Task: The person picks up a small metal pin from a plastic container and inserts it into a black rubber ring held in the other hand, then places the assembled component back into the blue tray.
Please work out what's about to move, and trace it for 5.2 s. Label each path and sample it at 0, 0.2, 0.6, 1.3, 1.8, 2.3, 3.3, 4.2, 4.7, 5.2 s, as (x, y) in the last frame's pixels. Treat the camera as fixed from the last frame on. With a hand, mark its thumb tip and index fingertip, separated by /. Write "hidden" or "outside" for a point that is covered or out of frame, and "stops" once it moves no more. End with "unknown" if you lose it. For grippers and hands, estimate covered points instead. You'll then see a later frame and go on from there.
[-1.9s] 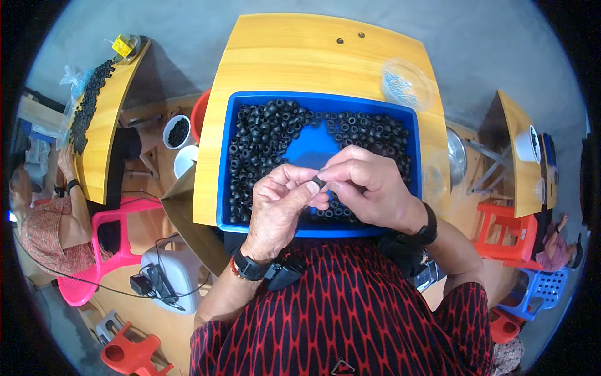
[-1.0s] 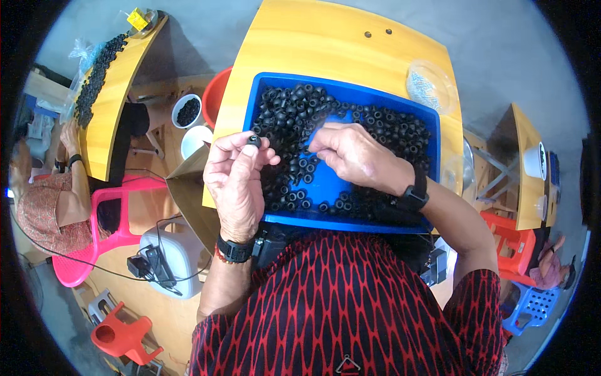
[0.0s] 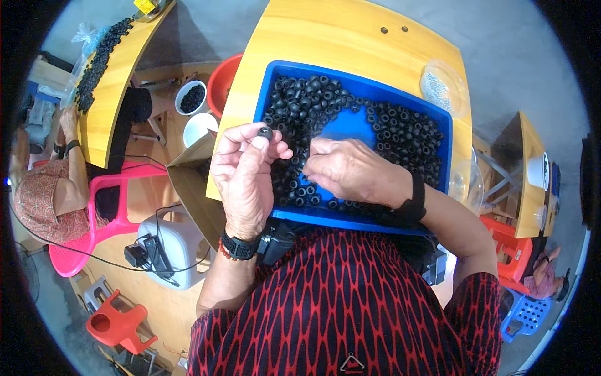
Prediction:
black rubber ring: (266, 133) (265, 135) (266, 135) (282, 137) (322, 152) (329, 152) (331, 155) (330, 163) (337, 157) (333, 156)
left hand: (256, 137)/(261, 130) (255, 139)/(260, 131) (260, 140)/(260, 126) (275, 140)/(276, 128) (320, 155)/(321, 144) (326, 155)/(324, 143) (328, 158)/(327, 152) (324, 156)/(325, 153) (332, 155)/(334, 157) (331, 167)/(331, 168)
right hand: (316, 177)/(317, 175) (312, 182)/(320, 179) (311, 183)/(317, 181) (342, 141)/(330, 142) (349, 146)/(342, 140) (341, 142)/(337, 137) (346, 154)/(341, 149) (338, 175)/(335, 148) (338, 173)/(356, 163) (338, 177)/(350, 173)

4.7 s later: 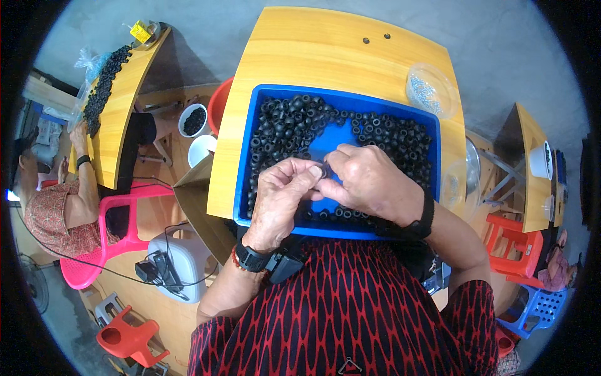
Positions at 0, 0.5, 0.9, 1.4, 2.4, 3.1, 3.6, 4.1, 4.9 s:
black rubber ring: (322, 170) (318, 169) (314, 168) (186, 197) hidden hidden hidden hidden hidden
black rubber ring: hidden hidden hidden hidden (343, 184) (335, 170) stops
left hand: (317, 169)/(320, 170) (319, 179)/(318, 181) (307, 167)/(308, 168) (183, 199)/(180, 197) (337, 186)/(333, 176) (333, 169)/(331, 168) (335, 170)/(332, 169) (332, 171)/(328, 166) (330, 170)/(326, 166)
right hand: (324, 185)/(341, 174) (324, 189)/(336, 184) (318, 185)/(328, 170) (325, 172)/(322, 160) (366, 210)/(370, 199) (458, 194)/(457, 190) (451, 197)/(448, 190) (454, 193)/(454, 187) (453, 203)/(456, 198)

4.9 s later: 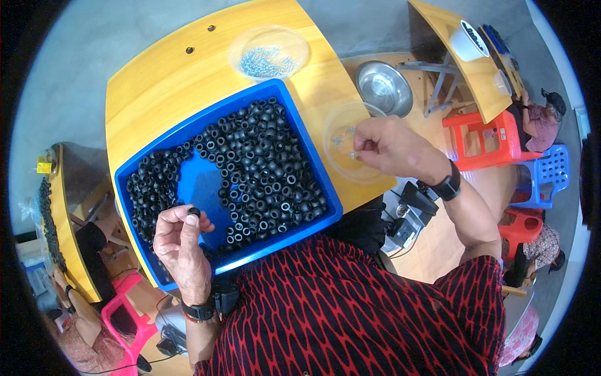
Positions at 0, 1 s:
small metal pin: (354, 154) (330, 160)
right hand: (363, 155)/(363, 147) (343, 161)/(344, 155)

